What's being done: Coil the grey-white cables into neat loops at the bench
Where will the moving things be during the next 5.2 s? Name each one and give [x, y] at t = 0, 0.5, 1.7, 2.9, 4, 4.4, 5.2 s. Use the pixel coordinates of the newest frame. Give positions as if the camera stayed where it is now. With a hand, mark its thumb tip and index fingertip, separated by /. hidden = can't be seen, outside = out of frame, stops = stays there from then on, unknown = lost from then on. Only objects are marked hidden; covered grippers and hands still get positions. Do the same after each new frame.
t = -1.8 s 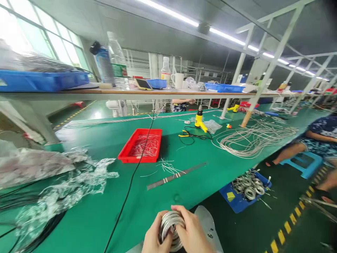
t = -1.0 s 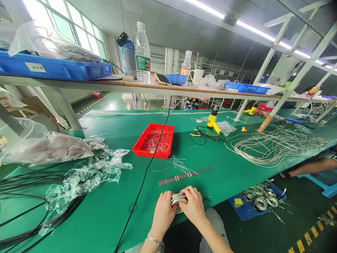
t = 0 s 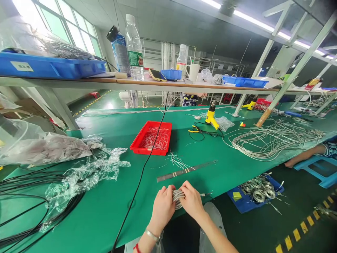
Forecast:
coiled grey-white cable: [178, 198] [179, 196] [173, 193] [174, 194] [189, 194] [190, 200] [197, 208]
white twist tie: hidden hidden hidden [188, 170] [191, 198] hidden hidden
left hand: [169, 198]/[175, 191] [170, 196]/[177, 188] [166, 203]/[166, 182] [167, 192]/[171, 188] [180, 195]/[186, 181] [176, 196]/[185, 192] [185, 198]/[192, 189]
right hand: [184, 194]/[180, 194] [184, 192]/[179, 191] [180, 188]/[178, 189] [191, 168]/[191, 168] [193, 196]/[199, 206] [206, 215]/[203, 187] [199, 212]/[204, 182]

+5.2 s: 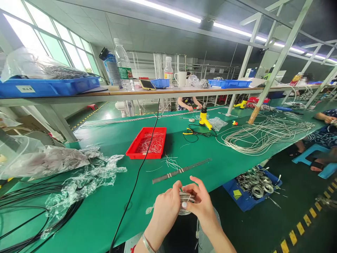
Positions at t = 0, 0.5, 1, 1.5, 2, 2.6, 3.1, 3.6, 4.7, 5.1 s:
coiled grey-white cable: [184, 202] [186, 206] [186, 209] [188, 213] [186, 216] [183, 231] [182, 219] [177, 198] [182, 206] [178, 191]
white twist tie: hidden [190, 190] [191, 194] [187, 197] [187, 200] hidden hidden hidden hidden hidden
left hand: [174, 196]/[180, 187] [188, 200]/[186, 195] [189, 202]/[189, 196] [193, 210]/[188, 204] [189, 205]/[185, 208] [194, 215]/[188, 218] [186, 215]/[182, 215] [179, 204]/[184, 202] [182, 206]/[180, 206] [180, 200]/[185, 197]
right hand: [182, 205]/[190, 179] [187, 195]/[188, 190] [191, 193]/[188, 192] [188, 190]/[189, 196] [190, 192]/[189, 195] [194, 205]/[195, 208] [195, 212]/[196, 219] unknown

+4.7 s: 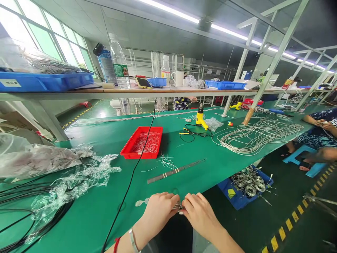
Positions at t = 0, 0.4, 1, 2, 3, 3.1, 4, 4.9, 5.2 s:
coiled grey-white cable: [177, 207] [173, 191] [173, 191] [162, 169] [172, 170] [172, 170] [169, 186] [162, 191] [164, 190]
left hand: [177, 206]/[175, 206] [175, 201]/[180, 197] [177, 197]/[179, 195] [157, 161]/[162, 167] [168, 171]/[173, 178] [169, 173]/[174, 178] [169, 182]/[171, 192] [166, 183]/[162, 186] [169, 181]/[166, 184]
right hand: [183, 209]/[185, 213] [186, 198]/[184, 211] [183, 196]/[185, 207] [180, 185]/[179, 200] [171, 186]/[166, 192] [171, 186]/[165, 183] [184, 185]/[179, 185] [177, 200]/[173, 205] [177, 200]/[174, 207]

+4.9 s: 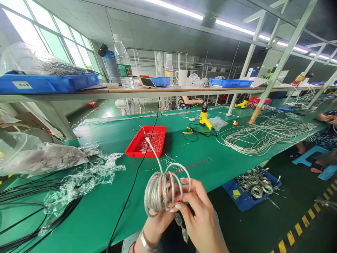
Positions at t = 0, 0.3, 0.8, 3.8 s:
coiled grey-white cable: [165, 190] [167, 190] [164, 189] [176, 204]
right hand: [180, 200]/[176, 205] [180, 200]/[177, 207] [180, 207]/[176, 219] [190, 174]/[193, 198]

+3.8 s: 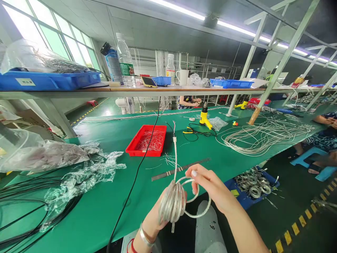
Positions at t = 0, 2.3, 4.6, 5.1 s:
coiled grey-white cable: [177, 200] [178, 197] [177, 196] [173, 193]
left hand: [165, 180]/[171, 182] [180, 187]/[180, 192] unknown
right hand: [192, 171]/[195, 195] [200, 170]/[194, 183] [197, 167]/[197, 178] [192, 167]/[196, 188]

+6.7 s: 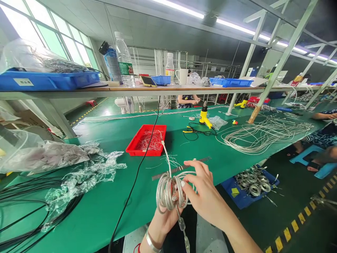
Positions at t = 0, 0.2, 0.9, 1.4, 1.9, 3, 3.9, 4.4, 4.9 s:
coiled grey-white cable: [173, 191] [171, 192] [169, 193] [174, 195] [175, 206] [174, 192] [176, 196] [170, 186] [178, 193]
left hand: [177, 190]/[174, 185] [174, 188]/[176, 187] [173, 182]/[176, 188] [175, 186]/[180, 192] [180, 189]/[179, 200] [172, 181]/[178, 190] [176, 188]/[179, 193] [171, 179]/[174, 183] [178, 181]/[183, 187]
right hand: [183, 182]/[184, 193] [185, 177]/[184, 190] [195, 178]/[190, 191] [195, 186]/[193, 201] [190, 186]/[193, 205] [190, 179]/[186, 186] [186, 180]/[186, 193] [186, 177]/[185, 188] [183, 179]/[185, 187]

